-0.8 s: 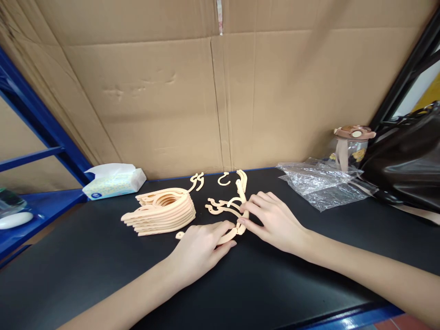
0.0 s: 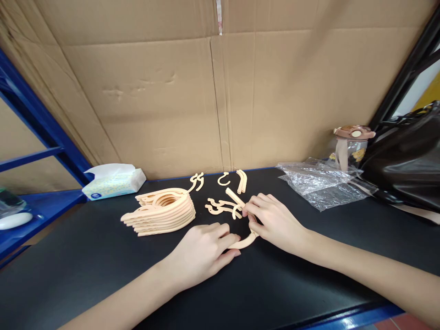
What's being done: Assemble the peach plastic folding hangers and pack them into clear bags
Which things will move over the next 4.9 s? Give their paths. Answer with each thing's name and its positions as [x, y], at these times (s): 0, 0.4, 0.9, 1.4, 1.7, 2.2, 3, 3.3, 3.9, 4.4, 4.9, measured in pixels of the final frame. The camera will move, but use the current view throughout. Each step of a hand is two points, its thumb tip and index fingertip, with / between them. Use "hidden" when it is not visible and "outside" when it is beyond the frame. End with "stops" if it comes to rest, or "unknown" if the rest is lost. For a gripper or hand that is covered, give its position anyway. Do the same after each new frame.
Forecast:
peach folding hanger body with hook: [249, 227] [246, 227] [252, 227] [254, 226] [250, 229] [246, 228] [263, 203] [264, 201] [266, 201] [265, 199] [261, 201]
peach notched hanger extension piece: [221, 211] [221, 211] [221, 211] [221, 211] [221, 211] [227, 212] [230, 220] [229, 225] [230, 238] [229, 234] [224, 228]
left hand: [236, 250]/[238, 244] [232, 237]/[237, 234] [231, 241]/[243, 236] [231, 238]/[244, 232] [222, 226]/[231, 221] [218, 224]/[225, 216] [209, 227]/[230, 215] [217, 227]/[225, 230] [228, 234]/[241, 233] [228, 236]/[218, 245] [215, 233]/[217, 241]
right hand: [253, 215]/[248, 219] [257, 217]/[252, 226] [264, 217]/[260, 228] [264, 214]/[262, 225] [247, 221]/[248, 225] [242, 240]/[247, 238] [247, 221]/[249, 223] [250, 221]/[251, 227] [248, 221]/[250, 227] [249, 222]/[250, 227] [246, 227]/[247, 232]

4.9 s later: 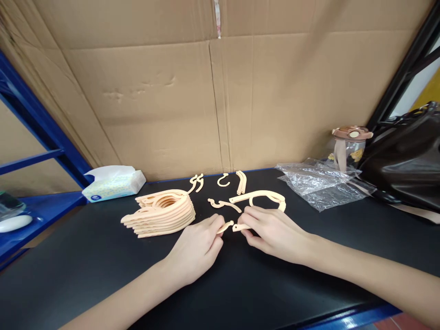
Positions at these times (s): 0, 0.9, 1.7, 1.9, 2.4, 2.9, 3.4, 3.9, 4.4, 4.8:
peach folding hanger body with hook: [260, 202] [255, 202] [255, 201] [255, 201] [254, 203] [253, 205] [251, 209] [250, 210] stops
peach notched hanger extension piece: [223, 228] [224, 237] [222, 238] [222, 238] [223, 240] [224, 244] [226, 248] [225, 249] [226, 251] [229, 253]
left hand: [215, 234]/[217, 241] [236, 237]/[220, 247] [240, 246]/[217, 249] [238, 244]/[217, 251] [238, 245]/[219, 252] [235, 246]/[218, 247] [233, 246]/[216, 248] [236, 254]/[217, 250] [239, 260]/[218, 254] [238, 257]/[221, 256]
right hand: [246, 228]/[247, 233] [244, 235]/[245, 239] [244, 239]/[246, 241] [243, 239]/[245, 240] [243, 241]/[245, 243] [245, 243]/[245, 245] [247, 246]/[248, 249] [246, 247]/[245, 249] [246, 246]/[246, 249] [243, 252]/[245, 251]

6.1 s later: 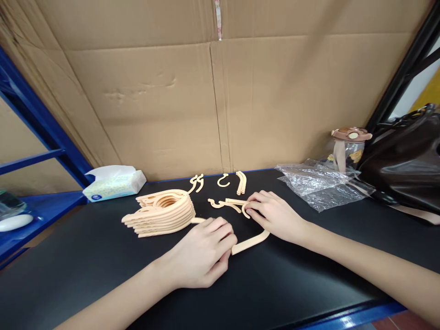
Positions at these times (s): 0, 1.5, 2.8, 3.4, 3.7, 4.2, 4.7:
peach folding hanger body with hook: [250, 229] [246, 228] [217, 249] [219, 242] [223, 244] [228, 235] [229, 225]
peach notched hanger extension piece: [201, 222] hidden [228, 220] [226, 216] hidden hidden hidden
peach notched hanger extension piece: [224, 204] [224, 204] [230, 207] [244, 206] [245, 207] [251, 210] [253, 206]
left hand: [228, 251]/[229, 254] [229, 241]/[238, 242] [218, 226]/[223, 229] [218, 225]/[221, 224] [235, 244]/[238, 227] [239, 258]/[249, 232] [234, 240]/[238, 238]
right hand: [249, 209]/[248, 216] [247, 216]/[246, 223] [241, 232]/[243, 235] [251, 209]/[253, 211] [248, 214]/[246, 207] [250, 212]/[255, 211] [256, 209]/[256, 212]

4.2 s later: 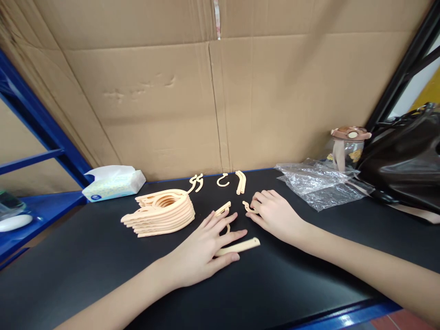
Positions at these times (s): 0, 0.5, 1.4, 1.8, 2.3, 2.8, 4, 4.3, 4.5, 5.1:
peach folding hanger body with hook: [227, 235] [228, 224] [228, 220] [229, 222] [230, 223] [231, 223] [230, 228] [231, 228] [231, 228] [231, 219]
peach notched hanger extension piece: [250, 210] [252, 206] [250, 213] [249, 218] [248, 221] [246, 224] [253, 229] [254, 230] [254, 230] [257, 250]
left hand: [238, 257]/[248, 232] [233, 239]/[237, 237] [228, 232]/[231, 238] [230, 234]/[232, 240] [229, 235]/[234, 238] [229, 234]/[236, 236] [229, 239]/[232, 244] [230, 240]/[230, 247] [230, 240]/[230, 247] [237, 248]/[236, 230]
right hand: [249, 211]/[254, 210] [255, 208]/[255, 212] [245, 217]/[255, 222] [240, 223]/[256, 227] [241, 225]/[255, 227] [243, 228]/[255, 224] [243, 234]/[255, 230] [243, 234]/[256, 231] [244, 235]/[256, 231] [245, 279]/[260, 250]

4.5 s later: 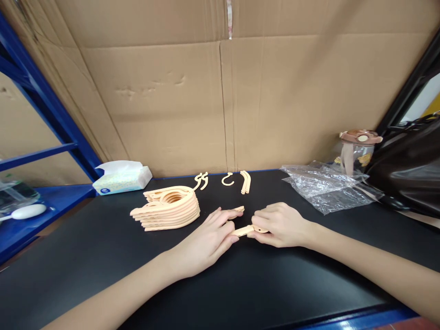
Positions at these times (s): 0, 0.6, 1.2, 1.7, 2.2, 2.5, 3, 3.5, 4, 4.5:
peach folding hanger body with hook: [237, 225] [237, 217] [238, 219] [235, 224] [234, 226] [233, 225] [235, 223] [233, 222] [235, 224] [247, 230]
peach notched hanger extension piece: hidden [250, 193] [253, 198] [247, 203] [238, 200] [238, 201] [239, 207] [237, 207] [237, 208] [241, 216]
peach notched hanger extension piece: [260, 229] [263, 248] [260, 240] [256, 242] [251, 245] [247, 244] [242, 235] [238, 227] [241, 230] [255, 232]
left hand: [236, 237]/[236, 244] [243, 245]/[242, 228] [244, 248]/[239, 231] [240, 239]/[238, 230] [239, 234]/[239, 223] [237, 229]/[238, 221] [235, 228]/[239, 211] [218, 224]/[238, 223] [221, 222]/[238, 218] [233, 233]/[243, 218]
right hand: [250, 233]/[262, 230] [251, 276]/[265, 249] [246, 252]/[251, 241] [246, 237]/[253, 233] [245, 267]/[251, 248] [250, 255]/[250, 252] [253, 239]/[248, 243] [254, 221]/[249, 222] [258, 221]/[251, 225] [255, 214]/[251, 221]

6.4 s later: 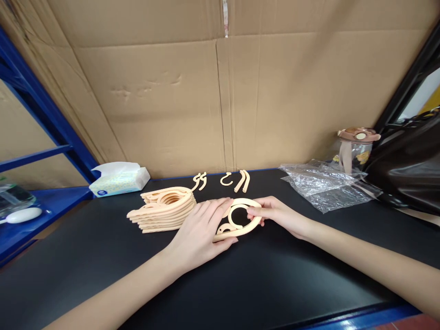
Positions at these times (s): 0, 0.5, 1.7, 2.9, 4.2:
peach folding hanger body with hook: [239, 216] [241, 217] [168, 195] stops
left hand: [232, 237]/[236, 203] [229, 234]/[237, 201] [158, 208]/[168, 186] [159, 209]/[165, 182] [228, 178]/[222, 174]
right hand: [246, 211]/[248, 220] [258, 189]/[248, 220] [245, 212]/[247, 227] [246, 214]/[247, 229] [242, 195]/[235, 189]

